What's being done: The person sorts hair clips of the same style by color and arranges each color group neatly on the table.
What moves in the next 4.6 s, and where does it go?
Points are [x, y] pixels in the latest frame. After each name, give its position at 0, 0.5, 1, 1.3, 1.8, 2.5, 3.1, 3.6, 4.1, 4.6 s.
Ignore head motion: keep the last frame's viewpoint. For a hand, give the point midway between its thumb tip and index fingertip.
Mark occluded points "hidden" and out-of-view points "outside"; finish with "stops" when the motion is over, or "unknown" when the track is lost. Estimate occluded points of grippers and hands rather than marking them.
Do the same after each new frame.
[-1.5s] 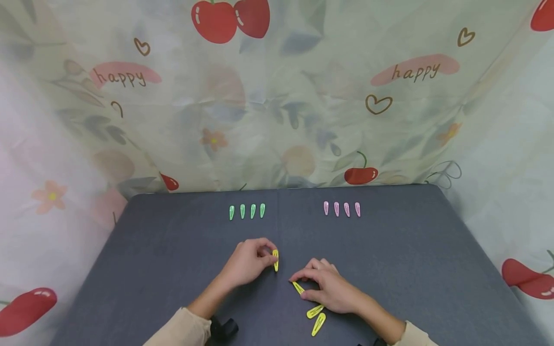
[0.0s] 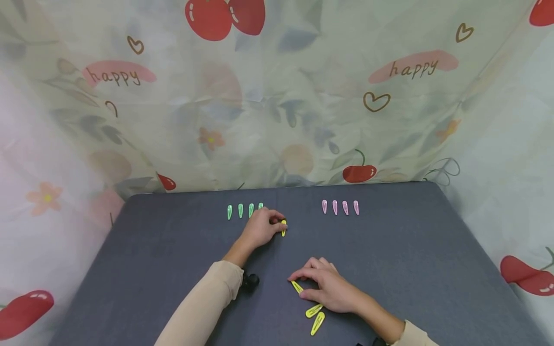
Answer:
yellow snap hair clip: [297, 286] [297, 286] [305, 292] [305, 283] [310, 255] [303, 229] [295, 227] stops
right hand: [294, 283] [293, 283] [298, 283] [305, 276] [305, 251] [301, 222] [294, 220] [291, 222] stops

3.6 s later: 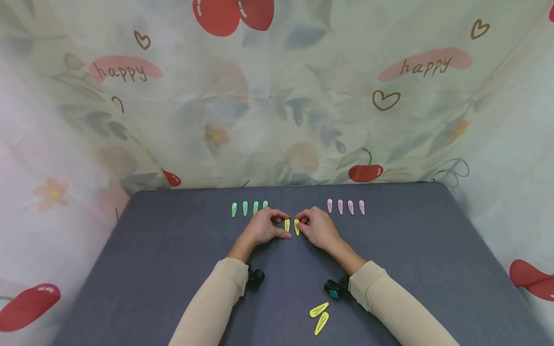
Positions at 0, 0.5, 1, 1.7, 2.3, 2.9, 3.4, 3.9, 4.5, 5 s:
yellow snap hair clip: [319, 309] [319, 309] [319, 309] [319, 309] [319, 309] [319, 309] [316, 307] [317, 275] [319, 245] [312, 232]
right hand: [295, 221] [296, 217] [293, 220] [299, 259] [302, 293] [311, 304] [313, 303] [314, 272] [316, 237] [310, 223]

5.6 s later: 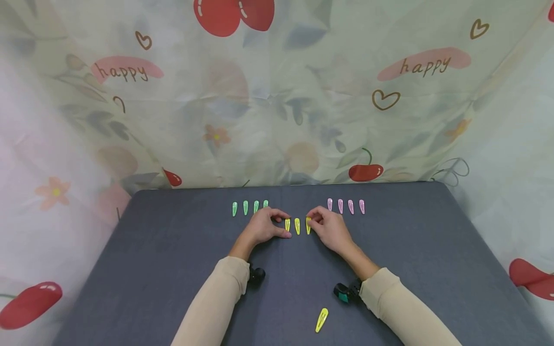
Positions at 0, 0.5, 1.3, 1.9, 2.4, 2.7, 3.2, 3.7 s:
right hand: [306, 219] [304, 220] [303, 217] [295, 236] [299, 264] [301, 283] [307, 302] [320, 309]

